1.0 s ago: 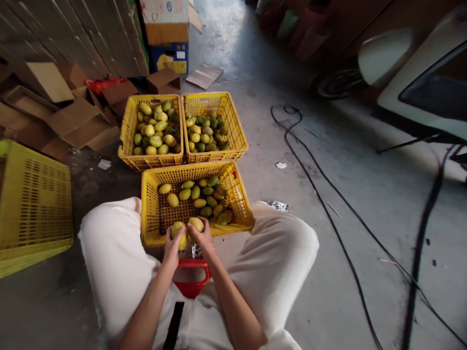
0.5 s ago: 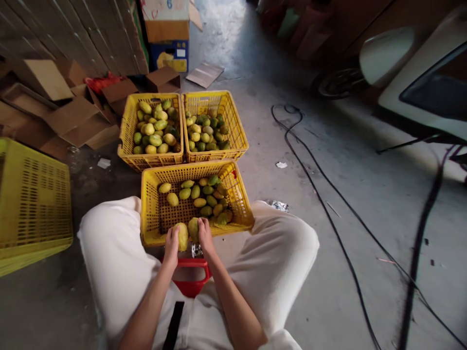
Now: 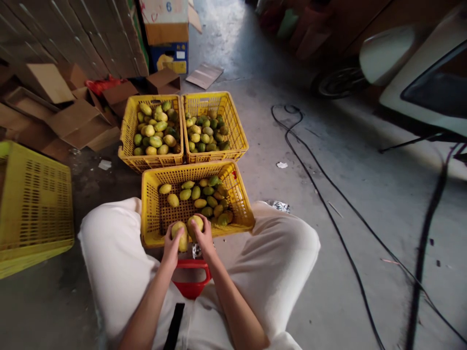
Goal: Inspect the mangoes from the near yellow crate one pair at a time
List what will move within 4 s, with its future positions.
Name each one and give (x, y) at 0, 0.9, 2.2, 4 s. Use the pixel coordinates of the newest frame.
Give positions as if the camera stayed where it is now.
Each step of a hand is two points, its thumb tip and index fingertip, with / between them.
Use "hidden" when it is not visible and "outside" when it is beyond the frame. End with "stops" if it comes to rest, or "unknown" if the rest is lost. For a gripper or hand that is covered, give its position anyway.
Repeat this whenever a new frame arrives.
left hand: (184, 225)/(178, 224) (183, 225)/(179, 229) (175, 221)/(175, 221) (179, 199)/(173, 197)
right hand: (193, 219)/(194, 217) (197, 218)/(195, 222) (208, 211)/(204, 207) (202, 206)/(200, 201)

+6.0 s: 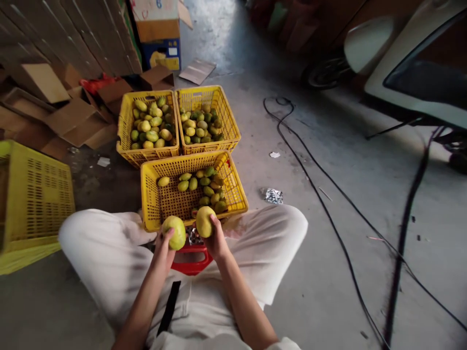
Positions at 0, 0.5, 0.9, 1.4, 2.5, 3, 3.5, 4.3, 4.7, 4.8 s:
green and yellow mango: (205, 222) (204, 226) (200, 222) (200, 227) (202, 229) (200, 231) (201, 229) stops
right hand: (208, 212)/(201, 212) (208, 216)/(204, 217) (203, 217)/(201, 214) (199, 223)/(198, 221) (200, 221)/(203, 218) (201, 217)/(196, 222) (201, 218)/(197, 220) (199, 221)/(199, 219) (202, 217)/(198, 220) (204, 217)/(199, 218)

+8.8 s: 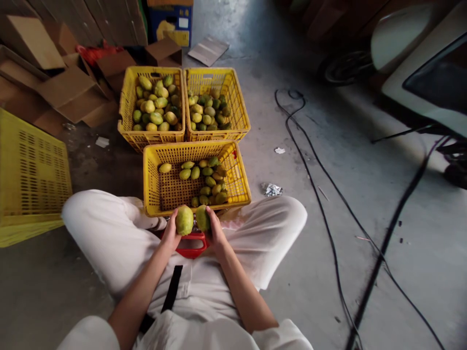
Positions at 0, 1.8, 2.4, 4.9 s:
left hand: (179, 207)/(183, 206) (190, 214)/(183, 206) (188, 221)/(180, 212) (188, 219)/(186, 215)
right hand: (206, 206)/(201, 211) (196, 214)/(202, 213) (193, 215)/(199, 210) (201, 209)/(201, 213)

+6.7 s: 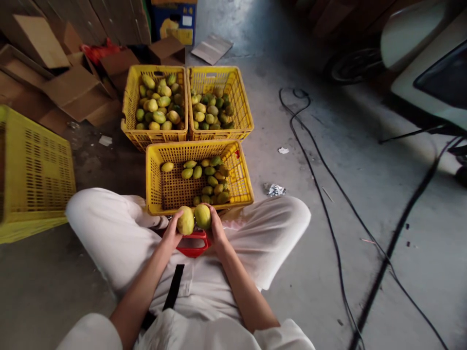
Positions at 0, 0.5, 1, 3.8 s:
right hand: (209, 205)/(201, 206) (195, 214)/(200, 208) unknown

